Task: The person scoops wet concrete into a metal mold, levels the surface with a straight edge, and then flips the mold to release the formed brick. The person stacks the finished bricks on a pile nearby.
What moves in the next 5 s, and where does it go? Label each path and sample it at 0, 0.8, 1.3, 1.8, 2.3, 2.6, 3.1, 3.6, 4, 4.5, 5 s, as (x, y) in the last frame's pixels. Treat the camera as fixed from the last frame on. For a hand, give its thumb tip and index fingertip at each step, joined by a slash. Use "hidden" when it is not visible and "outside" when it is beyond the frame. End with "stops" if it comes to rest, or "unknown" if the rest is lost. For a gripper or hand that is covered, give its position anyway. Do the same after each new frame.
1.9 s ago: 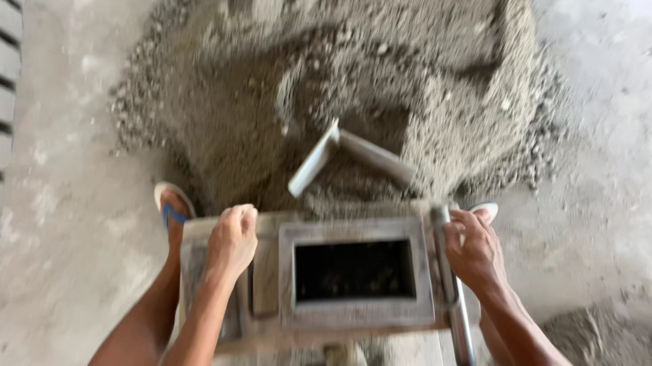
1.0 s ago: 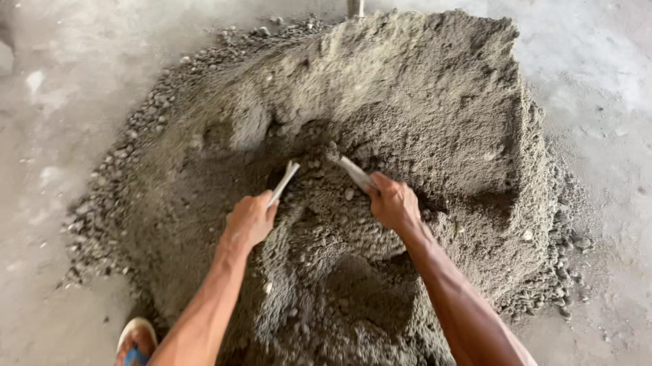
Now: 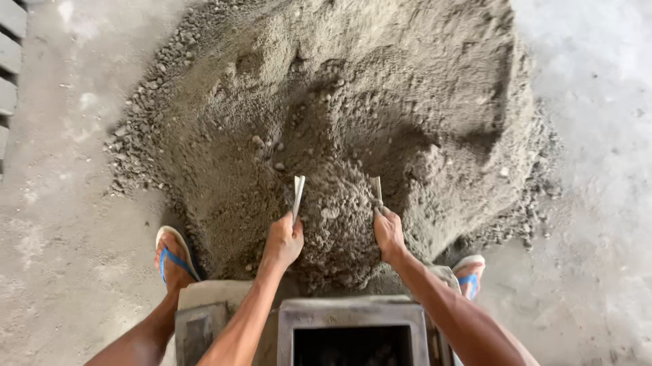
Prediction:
metal scraper blade: (296, 203) (328, 291) outside (299, 226) (283, 220) (274, 233) (301, 298) (319, 346) outside (279, 230) (276, 228)
metal scraper blade: (378, 195) (417, 299) outside (386, 259) (354, 248) (331, 261) (333, 337) (385, 354) outside (340, 255) (338, 250)
left hand: (295, 225)/(296, 224) (308, 331)/(307, 313) outside/(380, 357) (294, 240)/(292, 225) (278, 235)/(274, 221) (268, 244)/(263, 227) outside/(288, 328) outside outside (273, 241)/(272, 224) (268, 236)/(270, 222)
right hand: (378, 219)/(373, 222) (441, 336)/(427, 353) outside (395, 260)/(401, 264) (361, 251)/(358, 248) (337, 272)/(339, 270) (370, 352)/(345, 349) outside outside (357, 258)/(346, 255) (335, 250)/(332, 243)

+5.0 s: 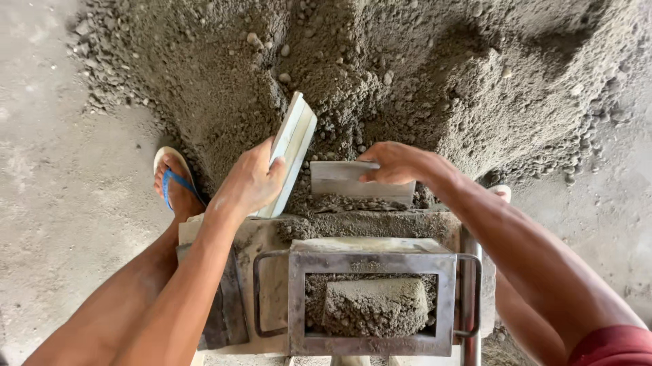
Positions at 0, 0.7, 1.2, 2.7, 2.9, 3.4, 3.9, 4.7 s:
metal scraper blade: (288, 155) (333, 262) (382, 297) (357, 149) stops
metal scraper blade: (362, 182) (405, 287) outside (423, 133) stops
metal brick mold with handles: (371, 302) (371, 302) (371, 302) (374, 292) stops
wooden tamper block: hidden hidden hidden (190, 342) (190, 342) (190, 342) outside (376, 326)
steel pipe: (471, 300) (471, 300) (471, 300) (471, 300) (471, 300) (471, 300) (475, 306) (482, 316)
left hand: (279, 164)/(281, 147) (312, 363)/(315, 312) (351, 354)/(388, 323) (269, 272)/(280, 267) (260, 263)/(266, 254) (110, 337)/(110, 330) outside outside/(407, 357)
right hand: (360, 183)/(356, 174) outside/(426, 331) outside (487, 294)/(489, 279) (496, 308)/(503, 295) outside outside (469, 352)/(499, 327)

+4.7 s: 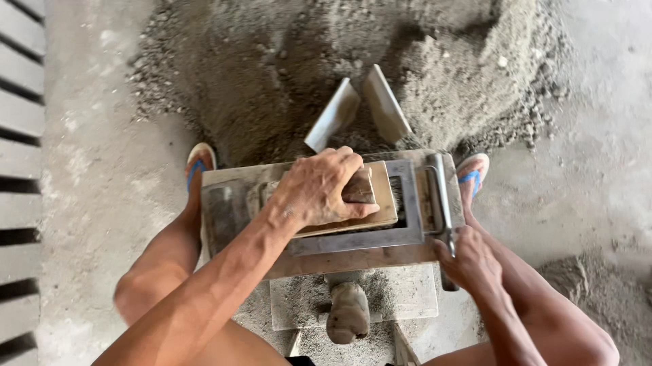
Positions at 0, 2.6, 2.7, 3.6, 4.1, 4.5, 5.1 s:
wooden tamper block: (341, 198) (347, 202) (345, 205) (348, 200) (357, 203) (357, 199) (95, 335)
steel pipe: (443, 222) (401, 186) (412, 195) (373, 239) (429, 202) (402, 199) (402, 199)
left hand: (368, 220)/(352, 182) (319, 250)/(312, 190) (322, 247)/(312, 189) (327, 248)/(314, 189) (370, 231)/(355, 192) (358, 228)/(353, 193) (134, 331)/(104, 311)
right hand: (434, 247)/(458, 226) (386, 207)/(386, 225) (397, 224)/(402, 212) (370, 235)/(365, 255) (435, 217)/(437, 224) (394, 227)/(375, 190) (109, 328)/(85, 314)

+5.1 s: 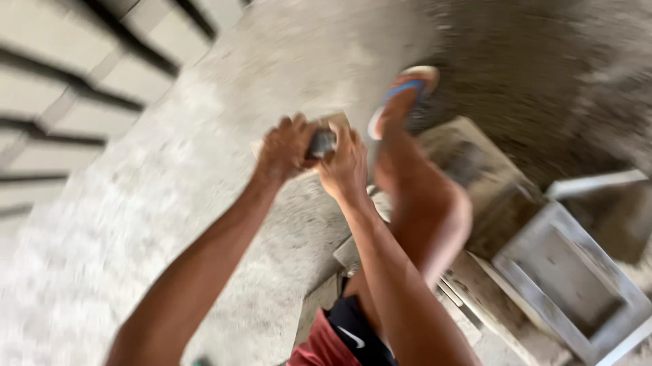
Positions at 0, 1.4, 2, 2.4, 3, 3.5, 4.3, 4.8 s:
wooden tamper block: (308, 144) (332, 194) stops
left hand: (324, 170)/(324, 133) outside outside outside outside outside (605, 250)/(622, 231) (615, 266)/(631, 245)
right hand: (339, 160)/(338, 131) outside outside outside outside outside outside (623, 327)/outside

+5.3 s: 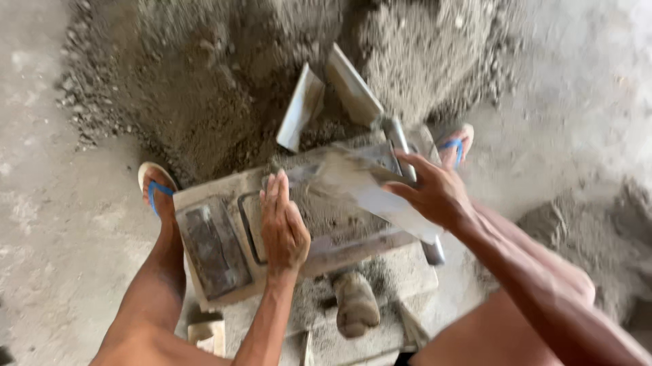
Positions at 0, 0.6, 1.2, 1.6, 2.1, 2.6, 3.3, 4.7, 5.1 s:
flat rectangular metal plate: (377, 195) (411, 173) (418, 198) (436, 198) (308, 226) (419, 142) (502, 187) hidden hidden
dark metal press lid: (214, 247) (214, 247) (214, 247) (214, 247) (214, 247) (214, 247) (214, 247) (212, 245) (228, 225)
left hand: (292, 209)/(289, 177) (288, 207)/(287, 176) (358, 237)/(355, 229) (363, 218)/(356, 222) (242, 194)/(238, 170) (298, 204)/(292, 177) (465, 174)/(464, 162) (226, 230)/(193, 248) (242, 231)/(212, 230)
right hand: (394, 187)/(401, 153) (415, 186)/(432, 180) (423, 210)/(439, 209) (442, 214)/(457, 213) (322, 243)/(333, 216) (415, 165)/(426, 151) (527, 207)/(548, 178) (322, 226)/(313, 212) (454, 202)/(455, 198)

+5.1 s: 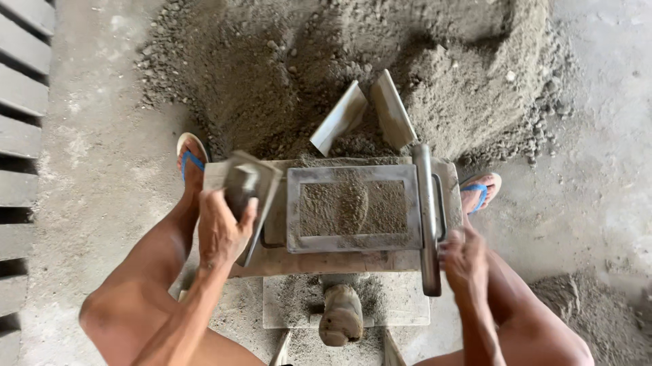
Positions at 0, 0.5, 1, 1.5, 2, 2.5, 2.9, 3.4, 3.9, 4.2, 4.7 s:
steel pipe: (427, 220) (433, 217) (439, 233) (459, 190) (377, 234) (376, 250) (378, 234) (366, 247) (371, 251) (371, 257) (470, 219)
dark metal press lid: (244, 203) (353, 206) (351, 206) (352, 199) (345, 208) (348, 210) (352, 207) (349, 205) (350, 206) (349, 209) (353, 212)
left hand: (256, 208)/(230, 202) (376, 231)/(366, 201) (373, 229)/(366, 196) (382, 230)/(373, 191) (344, 249)/(334, 190) (340, 247)/(335, 193) (342, 247)/(335, 193) (337, 248)/(328, 193) (341, 248)/(331, 192) (344, 249)/(332, 192) (275, 179)/(275, 188)
right hand: (458, 234)/(460, 232) (448, 236)/(438, 237) (454, 245)/(452, 233) (437, 196)/(442, 219) (369, 221)/(372, 235) (363, 220)/(362, 245) (364, 226)/(363, 246) (359, 221)/(354, 247) (359, 229)/(359, 256) (364, 238)/(359, 260) (471, 204)/(461, 227)

